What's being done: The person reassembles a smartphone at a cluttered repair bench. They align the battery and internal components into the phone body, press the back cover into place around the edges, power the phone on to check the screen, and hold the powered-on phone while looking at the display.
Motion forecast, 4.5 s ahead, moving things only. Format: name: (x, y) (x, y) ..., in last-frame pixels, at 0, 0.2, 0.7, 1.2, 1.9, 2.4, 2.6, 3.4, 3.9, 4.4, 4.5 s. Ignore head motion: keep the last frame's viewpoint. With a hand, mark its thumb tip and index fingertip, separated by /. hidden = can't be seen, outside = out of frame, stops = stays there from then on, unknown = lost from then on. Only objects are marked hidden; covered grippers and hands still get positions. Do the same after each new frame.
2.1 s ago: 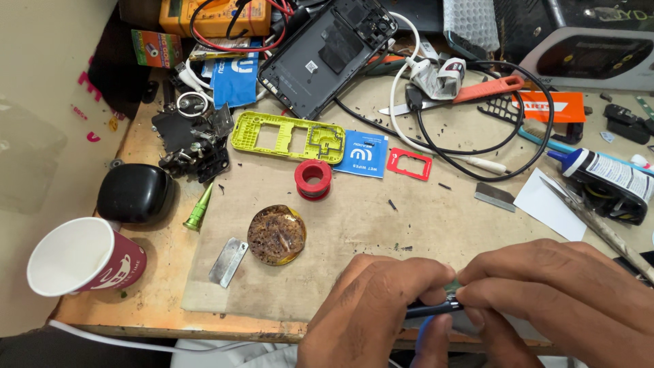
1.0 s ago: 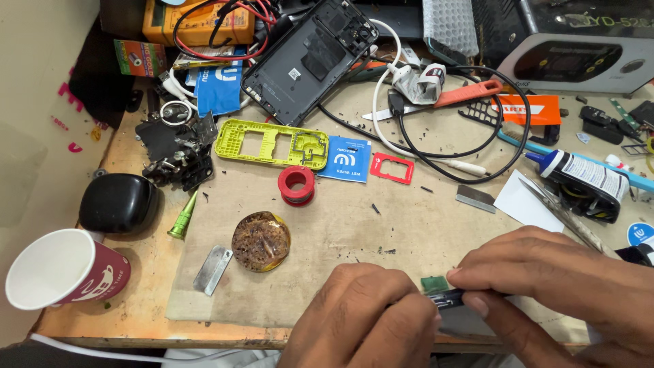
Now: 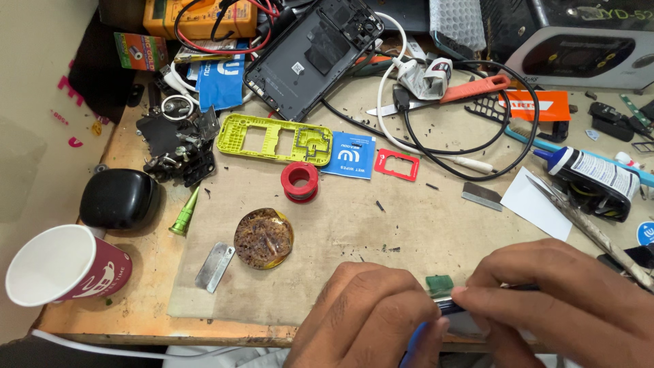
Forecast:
dark blue smartphone with printed screen film: (446, 306) (446, 306) (444, 309) (450, 305) (479, 307) (472, 313) (467, 313) (457, 298) (436, 309) (430, 311) (429, 311)
left hand: (446, 316)/(433, 306) (442, 316)/(430, 307) (446, 321)/(428, 301) (443, 319)/(428, 290) (454, 315)/(431, 313) (447, 326)/(420, 316) (451, 324)/(425, 315) (432, 325)/(412, 282) (420, 325)/(394, 297) (427, 320)/(405, 297) (428, 322)/(403, 298)
right hand: (485, 320)/(460, 295) (478, 323)/(454, 297) (475, 320)/(462, 297) (482, 316)/(473, 296) (569, 308)/(559, 269) (586, 304)/(578, 263) (574, 305)/(566, 272) (495, 296)/(490, 268) (481, 331)/(463, 300) (459, 304)/(465, 290) (452, 305)/(462, 295)

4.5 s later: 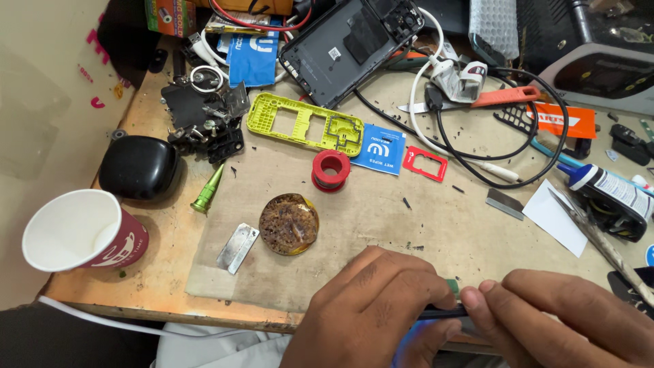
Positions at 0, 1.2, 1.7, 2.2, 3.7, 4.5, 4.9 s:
dark blue smartphone with printed screen film: (455, 312) (482, 323) (484, 328) (494, 325) (454, 320) (449, 316) (457, 321)
left hand: (462, 323)/(438, 298) (466, 345)/(436, 322) (468, 350)/(438, 327) (453, 339)/(435, 313) (454, 342)/(442, 312) (454, 339)/(442, 311) (460, 345)/(442, 316)
right hand: (470, 308)/(484, 299) (526, 333)/(515, 305) (504, 342)/(510, 324) (541, 352)/(540, 288) (498, 340)/(482, 314) (495, 340)/(479, 308) (493, 345)/(482, 289)

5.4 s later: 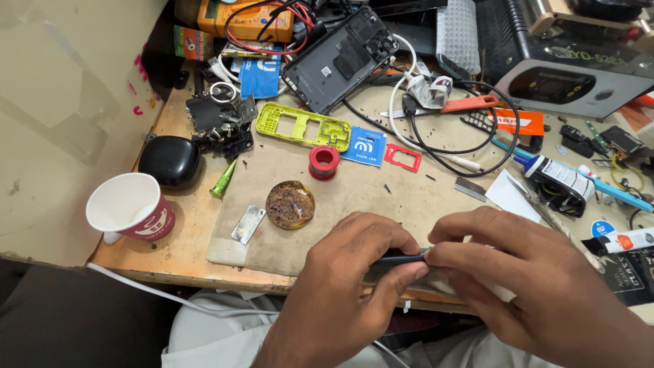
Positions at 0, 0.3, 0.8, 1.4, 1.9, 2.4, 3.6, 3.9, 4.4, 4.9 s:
dark blue smartphone with printed screen film: (419, 260) (423, 259) (424, 261) (432, 267) (447, 269) (472, 230) (580, 365) (556, 250) (530, 236) (540, 238)
left hand: (421, 273)/(408, 251) (418, 271)/(406, 250) (417, 274)/(407, 254) (425, 281)/(414, 261) (426, 286)/(420, 259) (469, 275)/(366, 157) outside/(473, 248) (412, 240)/(388, 200) (401, 233)/(388, 214) (402, 236)/(389, 220)
right hand: (449, 284)/(433, 255) (451, 283)/(452, 239) (454, 288)/(450, 235) (454, 293)/(449, 267) (476, 284)/(471, 239) (500, 260)/(516, 234) outside/(572, 280) (649, 247)/(538, 177) (612, 232)/(514, 173) (624, 233)/(528, 172)

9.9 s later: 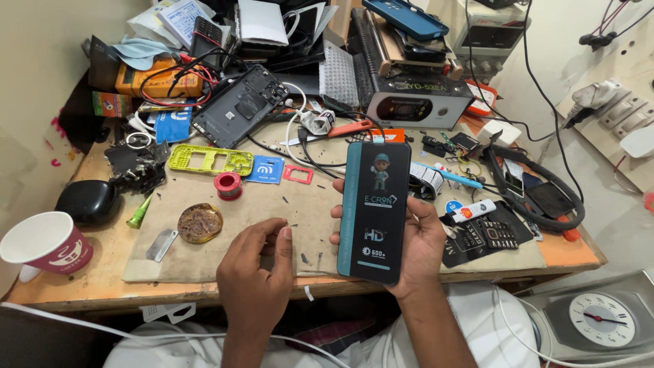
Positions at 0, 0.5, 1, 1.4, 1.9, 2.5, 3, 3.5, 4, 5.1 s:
dark blue smartphone with printed screen film: (373, 212) (373, 211) (374, 211) (356, 198) (307, 244) (331, 236) (319, 229) (323, 228) (319, 228) (325, 229)
left hand: (286, 230)/(279, 223) (286, 230)/(279, 223) (287, 231)/(280, 224) (276, 223)/(271, 213) (301, 258)/(293, 235) (310, 247)/(301, 233) (311, 236)/(304, 227) stops
right hand: (413, 198)/(358, 170) (412, 197)/(358, 170) (414, 198)/(359, 172) (385, 179)/(331, 164) (319, 252)/(302, 211) (354, 245)/(350, 226) (350, 240)/(332, 224) (343, 234)/(333, 218) (353, 236)/(324, 217) (343, 244)/(329, 220)

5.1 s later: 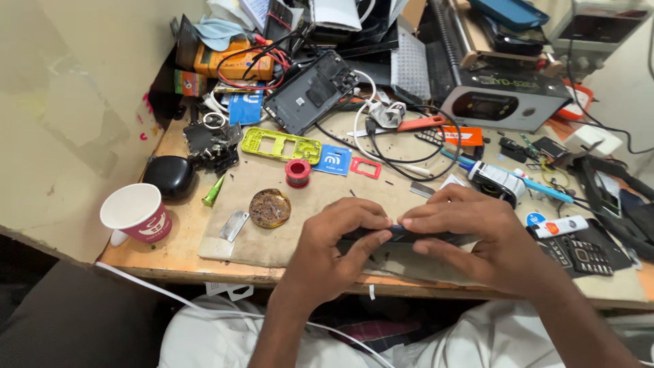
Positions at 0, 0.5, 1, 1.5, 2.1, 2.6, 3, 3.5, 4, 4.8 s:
dark blue smartphone with printed screen film: (405, 235) (415, 232) (401, 235) (413, 203) (396, 194) (404, 194) (405, 195) (398, 194) (396, 195) (422, 186)
left hand: (387, 238)/(383, 226) (384, 233)/(376, 192) (386, 236)/(372, 193) (395, 186)/(365, 131) (407, 186)/(379, 155) (398, 195)/(390, 161) (397, 194)/(390, 160) (391, 194)/(379, 156) (389, 193)/(381, 162) (435, 200)/(388, 154)
right hand: (421, 252)/(410, 225) (440, 250)/(429, 219) (425, 248)/(407, 224) (431, 217)/(433, 187) (414, 204)/(427, 169) (420, 201)/(434, 172) (421, 201)/(442, 172) (416, 207)/(446, 172) (409, 207)/(425, 175) (437, 194)/(438, 161)

